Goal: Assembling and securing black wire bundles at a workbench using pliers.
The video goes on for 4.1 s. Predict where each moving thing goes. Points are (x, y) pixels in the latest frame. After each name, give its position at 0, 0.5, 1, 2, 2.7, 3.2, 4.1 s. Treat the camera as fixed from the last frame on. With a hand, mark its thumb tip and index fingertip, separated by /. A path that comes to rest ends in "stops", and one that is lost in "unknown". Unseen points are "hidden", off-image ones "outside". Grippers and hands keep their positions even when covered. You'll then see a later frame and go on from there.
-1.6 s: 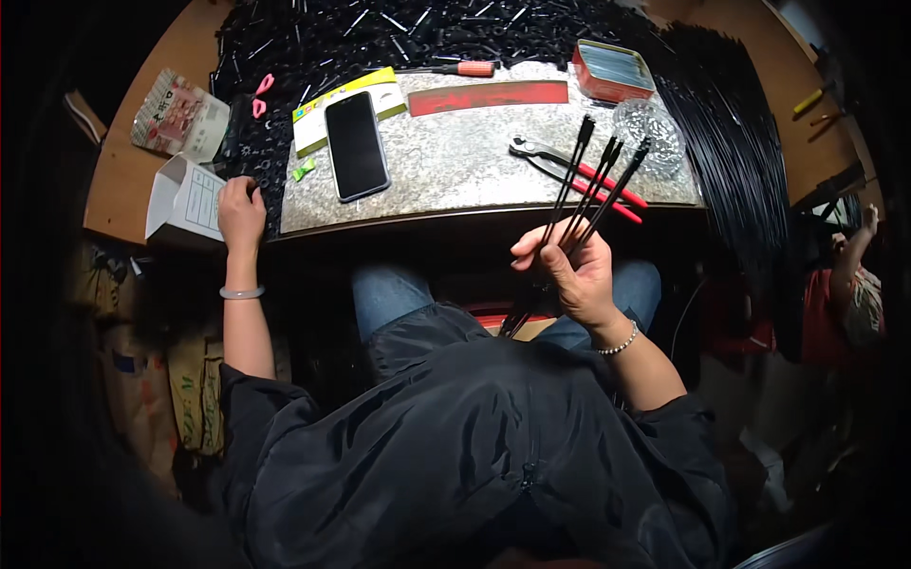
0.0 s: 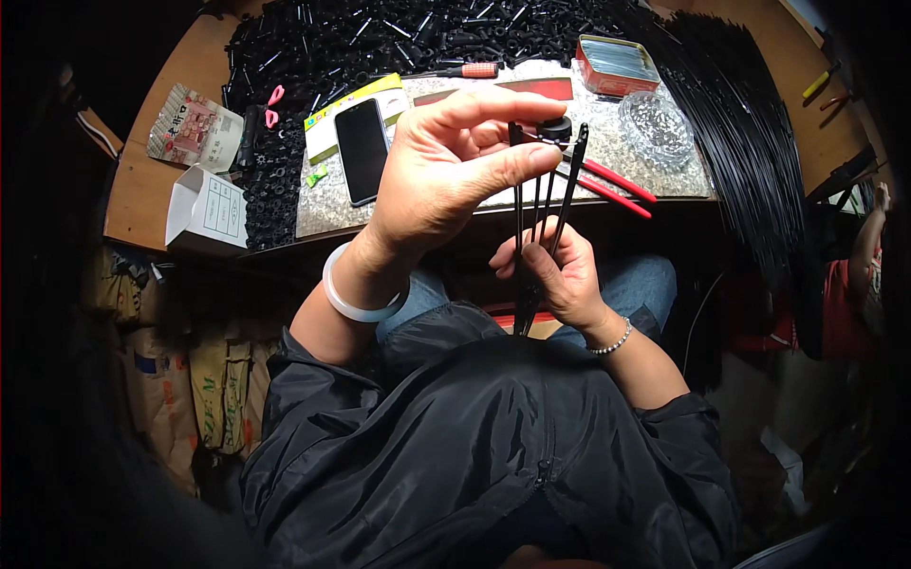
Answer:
bundle of black umbrella ribs: (538, 235) (538, 234) (543, 239) (552, 241) (545, 241) (522, 212) (447, 214)
black plastic ring hub: (554, 131) (555, 137) (562, 159) (562, 129) (555, 148) (523, 130) (428, 160)
red-handled pliers: (591, 175) (591, 175) (591, 175) (591, 175) (591, 175) (591, 175) (568, 162)
left hand: (546, 162)/(555, 104) (544, 177)/(554, 116) (542, 193)/(560, 140) (552, 164)/(567, 99) (569, 183)/(591, 111) (555, 146)/(548, 47) (474, 141)/(497, 119)
right hand: (526, 247)/(521, 248) (548, 230)/(526, 212) (574, 224)/(547, 200) (550, 189)/(558, 193) (550, 213)/(515, 246) (519, 194)/(517, 168) (593, 193)/(609, 175)

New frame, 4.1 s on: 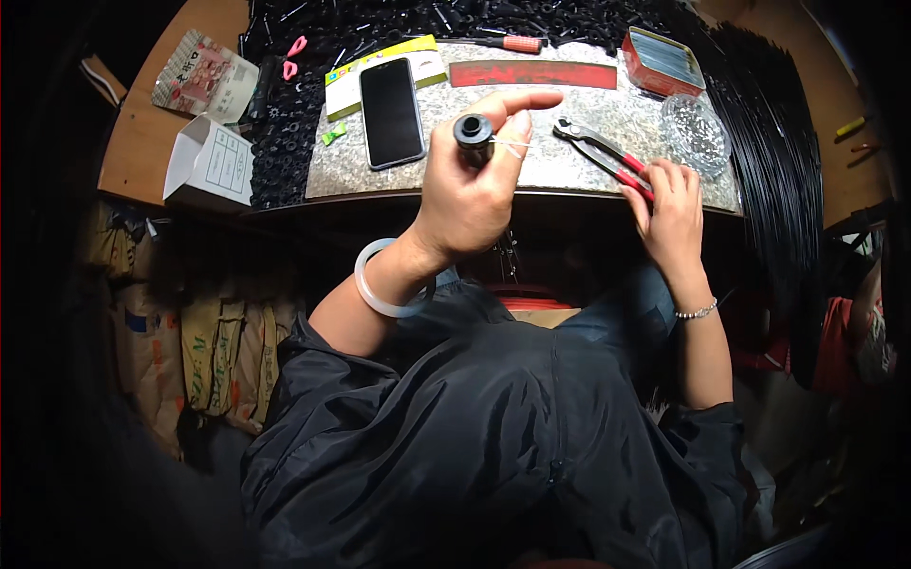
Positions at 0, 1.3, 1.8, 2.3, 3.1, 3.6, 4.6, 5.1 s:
bundle of black umbrella ribs: (487, 192) (507, 195) (519, 199) (526, 205) (532, 207) (523, 206) (561, 210) (556, 212)
black plastic ring hub: (473, 129) (506, 146) (523, 157) (530, 167) (535, 170) (512, 167) (564, 181) (559, 183)
red-handled pliers: (605, 154) (595, 250) (613, 229) (602, 267) (610, 232) (686, 119) (764, 162) (671, 304)
left hand: (529, 117)/(553, 98) (559, 126)/(582, 134) (570, 141)/(592, 141) (579, 153)/(601, 148) (574, 158)/(595, 144) (569, 148)/(581, 132) (619, 173)/(623, 177) (625, 192)/(624, 212)
right hand: (628, 189)/(647, 174) (615, 363)/(607, 282) (645, 285)/(655, 233) (625, 385)/(602, 327) (631, 283)/(619, 286) (702, 143)/(711, 141) (688, 162)/(678, 157) (616, 211)/(635, 199)

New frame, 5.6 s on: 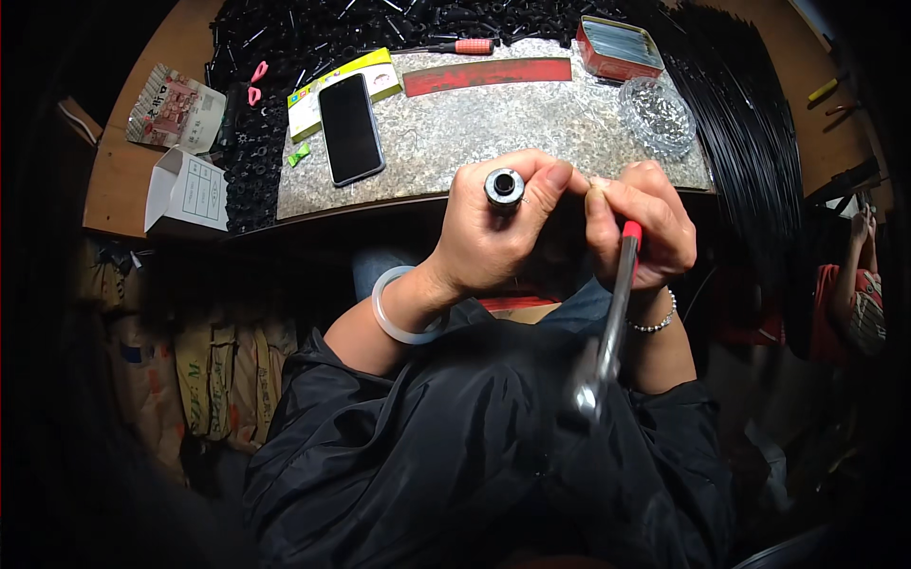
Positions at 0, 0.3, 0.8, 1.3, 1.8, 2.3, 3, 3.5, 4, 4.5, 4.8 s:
bundle of black umbrella ribs: (503, 216) (512, 219) (502, 213) (500, 212) (472, 189) (478, 193) (470, 184) (537, 170) (262, 198) (341, 342) hidden
black plastic ring hub: (503, 186) (514, 186) (500, 178) (498, 177) (455, 147) (471, 152) (466, 136) (566, 95) (389, 239) (331, 295) hidden
red-handled pliers: (615, 306) (575, 338) (540, 325) (538, 321) (588, 203) (588, 210) (585, 193) (607, 146) (614, 150) stops
left hand: (568, 175)/(576, 191) (582, 190)/(584, 152) (563, 169)/(573, 143) (568, 181)/(572, 142) (509, 127)/(530, 108) (521, 129)/(546, 123) (517, 124)/(538, 123) (547, 220)/(536, 190) (292, 188)/(202, 152) (359, 397)/(336, 377) (352, 321)/(344, 309)
right hand: (581, 194)/(600, 180) (524, 232)/(549, 200) (523, 208)/(539, 186) (510, 215)/(524, 183) (609, 266)/(576, 219) (629, 273)/(618, 255) (624, 239)/(643, 239) (624, 178)/(630, 145) (581, 190)/(580, 159) (537, 205)/(530, 181) (558, 213)/(557, 187)

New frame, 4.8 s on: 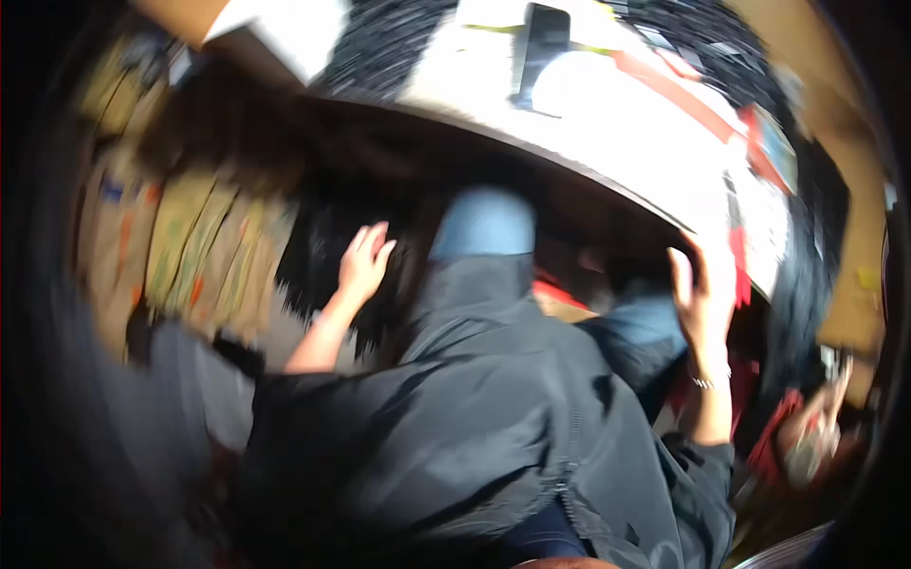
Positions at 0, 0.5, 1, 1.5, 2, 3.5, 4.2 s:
bundle of black umbrella ribs: hidden hidden hidden (802, 220) (838, 255) (802, 125) (738, 39)
left hand: (390, 243)/(385, 227) (504, 249)/(496, 252) (515, 248)/(507, 251) unknown
right hand: (681, 254)/(692, 234) (785, 255)/(792, 258) (782, 230)/(784, 229) (797, 234)/(795, 242) (841, 292)/(836, 311) (771, 336)/(757, 318) (824, 353)/(815, 353)

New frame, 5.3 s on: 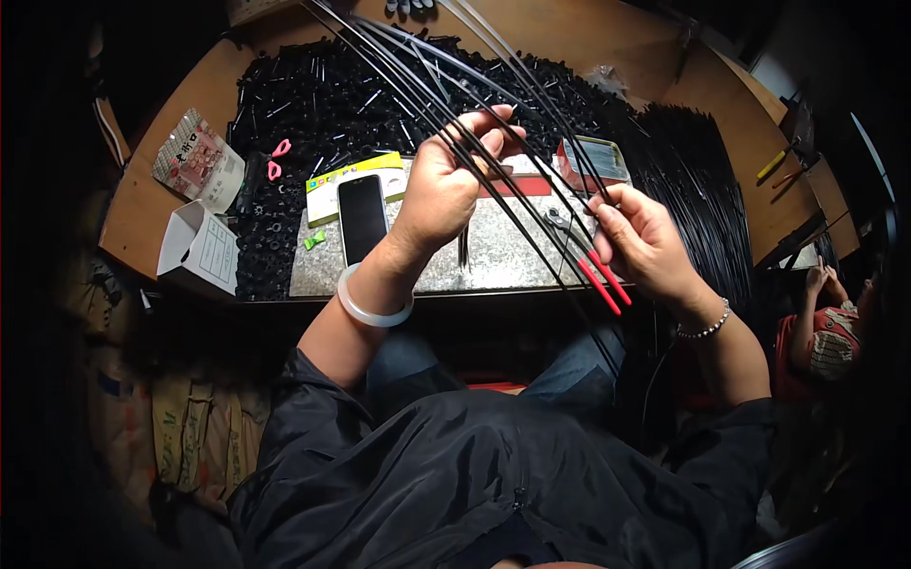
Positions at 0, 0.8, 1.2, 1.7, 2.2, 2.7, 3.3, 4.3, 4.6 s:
bundle of black umbrella ribs: (477, 156) (472, 158) (480, 168) (481, 178) (505, 203) (492, 238) (517, 192) (588, 209) (479, 212)
left hand: (500, 130)/(509, 108) (497, 137)/(504, 145) (521, 152)/(525, 141) (523, 159)/(525, 143) (535, 197)/(530, 133) (488, 157)/(514, 139) (536, 151)/(531, 117) (494, 222)/(517, 213) (475, 181)/(480, 149)
right hand: (600, 210)/(587, 210) (635, 178)/(618, 184) (685, 151)/(660, 150) (662, 162)/(640, 158) (578, 250)/(539, 246) (645, 320)/(652, 312) (699, 320)/(692, 308) (622, 346)/(607, 354) (533, 323)/(529, 323)

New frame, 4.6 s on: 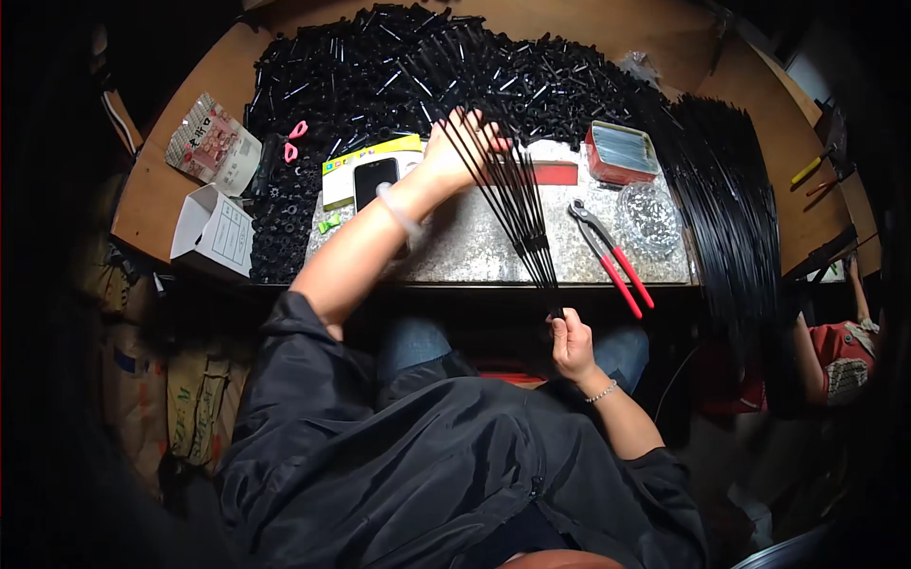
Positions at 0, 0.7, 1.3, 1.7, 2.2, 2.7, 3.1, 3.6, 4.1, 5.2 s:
bundle of black umbrella ribs: (505, 199) (521, 270) (525, 277) (526, 279) (529, 285) stops
thin silver tie wire: hidden hidden hidden (616, 128) (531, 179) (546, 146) (533, 155) (526, 157) (528, 157) (518, 157)
left hand: (502, 167)/(509, 132) (525, 300)/(568, 286) (526, 297)/(565, 290) (528, 301)/(566, 291) (527, 298)/(570, 290) (528, 296)/(570, 288) (527, 294)/(571, 288) (525, 299)/(571, 289) stops
right hand: (554, 320)/(551, 319) (603, 305)/(598, 303) (619, 158)/(621, 152) (612, 128)/(618, 132) (508, 187)/(514, 194) (550, 147)/(563, 157) (546, 155)/(547, 151) (536, 157)/(538, 155) (539, 159)/(542, 155) (532, 160)/(534, 157)

